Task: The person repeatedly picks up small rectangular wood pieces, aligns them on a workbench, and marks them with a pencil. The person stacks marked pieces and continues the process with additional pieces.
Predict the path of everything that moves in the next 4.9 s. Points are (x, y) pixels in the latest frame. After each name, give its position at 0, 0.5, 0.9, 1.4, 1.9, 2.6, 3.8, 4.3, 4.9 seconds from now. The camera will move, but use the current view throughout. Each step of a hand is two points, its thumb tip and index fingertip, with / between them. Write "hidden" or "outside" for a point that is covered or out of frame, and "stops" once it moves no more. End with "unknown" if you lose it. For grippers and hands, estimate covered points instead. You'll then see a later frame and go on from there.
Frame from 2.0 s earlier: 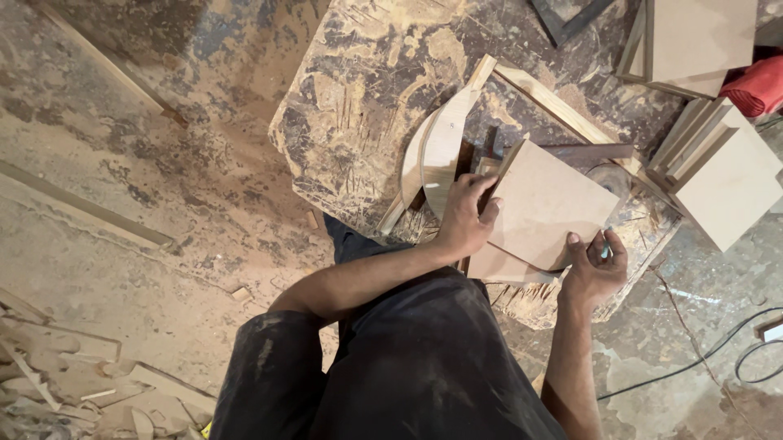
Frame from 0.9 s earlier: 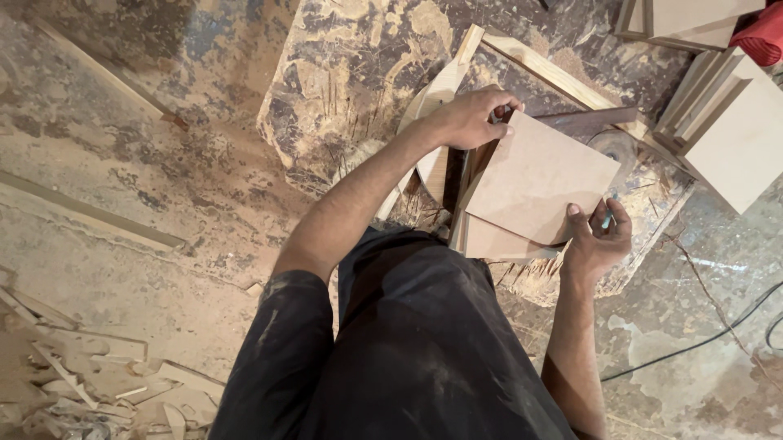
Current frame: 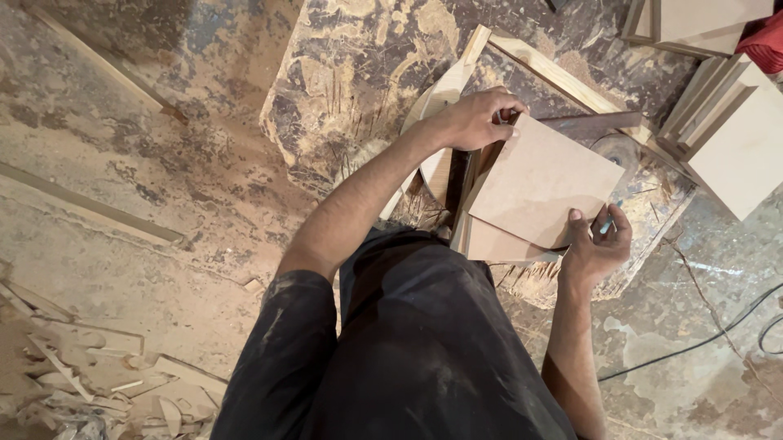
green pencil: (606, 226) (604, 226) (612, 222) (616, 227) (572, 271) (600, 265) (628, 245) (603, 272) (555, 274)
MDF template with rounded corner: (544, 183) (545, 183) (549, 190) (550, 185) (559, 190) (556, 188) (564, 190) stops
left hand: (516, 136)/(519, 114) (512, 136)/(522, 112) (578, 177)/(593, 138) (603, 178)/(595, 148) (610, 178)/(603, 152) (605, 177)/(598, 149) (606, 179)/(612, 145) (606, 179)/(610, 151) (606, 178)/(609, 145)
right hand: (577, 213)/(609, 206) (577, 212)/(612, 204) (579, 214)/(612, 206) (592, 229)/(621, 219) (577, 272)/(569, 263) (610, 262)/(601, 260) (637, 243)/(623, 241) (611, 269)/(596, 264) (552, 272)/(560, 271)

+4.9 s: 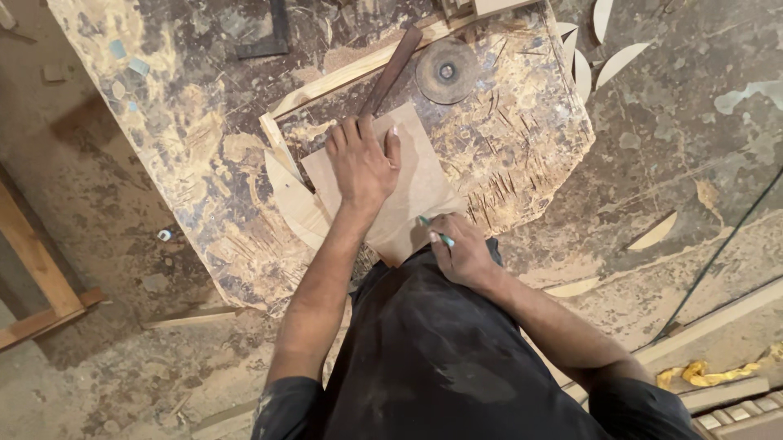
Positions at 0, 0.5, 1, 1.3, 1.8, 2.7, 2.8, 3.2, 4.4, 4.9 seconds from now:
green pencil: (437, 232) (487, 163) (455, 170) (472, 157) hidden hidden hidden hidden hidden hidden
MDF template with rounded corner: (377, 172) (376, 173) (369, 181) (363, 185) (344, 218) (383, 192) (383, 191) (384, 190) (391, 196) (389, 199)
rectangular MDF board: hidden hidden (413, 134) (433, 154) outside outside outside outside outside outside
left hand: (392, 133)/(365, 114) (392, 133)/(364, 116) (338, 156)/(315, 152) (306, 191)/(303, 188) (288, 230)/(291, 223) (348, 200)/(321, 179) (348, 200)/(321, 179) (348, 200)/(323, 178) (353, 182)/(317, 157) (343, 128)/(360, 141)
right hand: (435, 232)/(435, 227) (487, 158)/(477, 165) (437, 175)/(440, 158) (455, 160)/(453, 144) outside outside outside outside (456, 217)/(461, 213) (452, 212)/(439, 221)

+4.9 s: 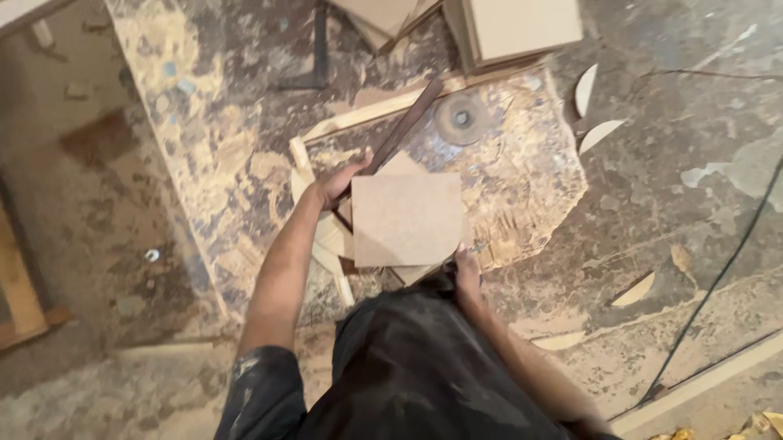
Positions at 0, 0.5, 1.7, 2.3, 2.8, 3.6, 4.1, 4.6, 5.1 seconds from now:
green pencil: hidden hidden (489, 200) (446, 141) (445, 146) (438, 144) stops
MDF template with rounded corner: (407, 220) (421, 205) (422, 215) (422, 221) stops
rectangular MDF board: (403, 165) (403, 165) (435, 266) (415, 220) (399, 183) (402, 179) (402, 179) hidden hidden
left hand: (377, 149)/(384, 166) (397, 127)/(412, 156) (378, 198)/(354, 187) (376, 215)/(367, 204) (373, 216)/(360, 208) (371, 213)/(362, 210) (370, 217)/(359, 210) (396, 259)/(375, 248) (395, 257)/(380, 246)
right hand: (464, 236)/(450, 246) (476, 221)/(456, 225) (460, 247)/(478, 204) (439, 182)/(440, 149) (441, 185)/(439, 157) (436, 174)/(442, 161) stops

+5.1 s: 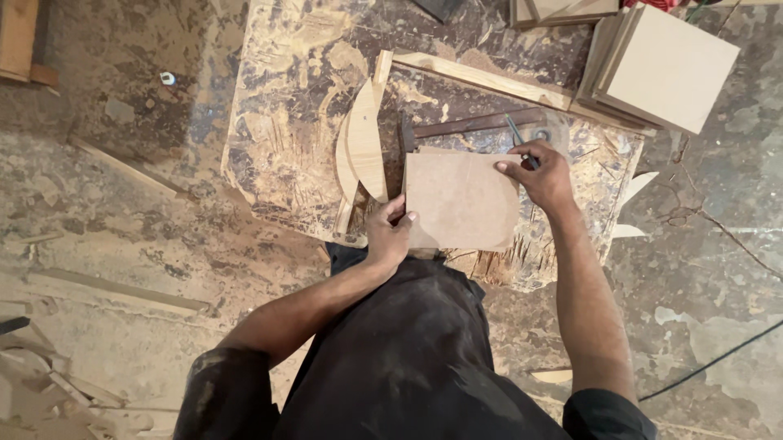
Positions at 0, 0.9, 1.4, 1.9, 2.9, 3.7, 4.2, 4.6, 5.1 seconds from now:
green pencil: (520, 141) (520, 141) (520, 140) (548, 265) (552, 234) (540, 242) (521, 257) (533, 251) (530, 255)
left hand: (414, 215)/(406, 197) (413, 208)/(404, 190) (479, 255)/(501, 214) stops
right hand: (499, 166)/(512, 158) (498, 166)/(513, 155) (499, 166)/(513, 158) (551, 257)/(541, 257) (550, 230)/(538, 232) (529, 240)/(526, 243) (516, 257)/(518, 254) (526, 252)/(527, 248) (525, 256)/(525, 250)

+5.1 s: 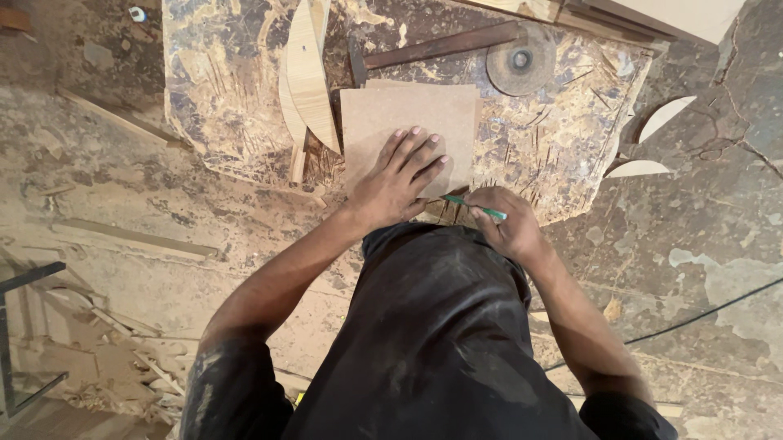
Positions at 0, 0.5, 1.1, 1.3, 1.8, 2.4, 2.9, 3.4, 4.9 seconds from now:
green pencil: (475, 207) (488, 189) (513, 167) (508, 160) (487, 160) (495, 175) (531, 136) (576, 88) (504, 116)
MDF template with rounded corner: (407, 141) (408, 143) (407, 147) (407, 144) (400, 147) (389, 152) (398, 133) (400, 149) (406, 146)
rectangular MDF board: hidden hidden hidden hidden (461, 136) (451, 146) outside outside outside
left hand: (425, 207)/(444, 156) (427, 204)/(443, 155) (426, 203)/(445, 159) (427, 204)/(445, 158) (392, 167)/(331, 133) (346, 160)/(341, 139) (378, 106)/(351, 81) (368, 157)/(341, 131) (346, 145)/(337, 109)
right hand: (469, 208)/(470, 201) (477, 187)/(480, 188) (513, 156)/(507, 162) (509, 156)/(505, 158) (463, 178)/(476, 155) (473, 182)/(475, 168) outside (536, 108)/(563, 76) (472, 141)/(491, 102)

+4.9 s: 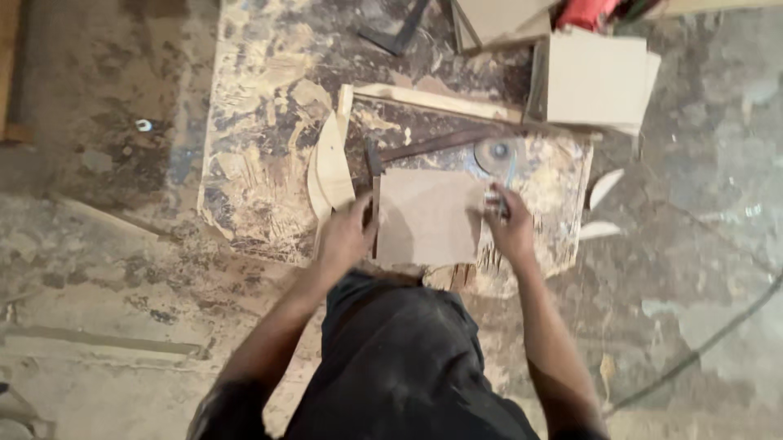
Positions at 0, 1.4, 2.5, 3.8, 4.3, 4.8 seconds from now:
green pencil: (505, 189) (485, 166) (485, 169) (490, 179) (487, 175) (487, 171)
left hand: (381, 219)/(371, 192) (387, 210)/(376, 199) (389, 232)/(377, 215) (389, 231)/(376, 219) (386, 232)/(376, 230) (395, 216)/(382, 214)
right hand: (482, 210)/(493, 180) (470, 188)/(474, 177) (470, 188)/(474, 177) (468, 187)/(473, 177) (469, 190)/(474, 180) (469, 190)/(473, 183)

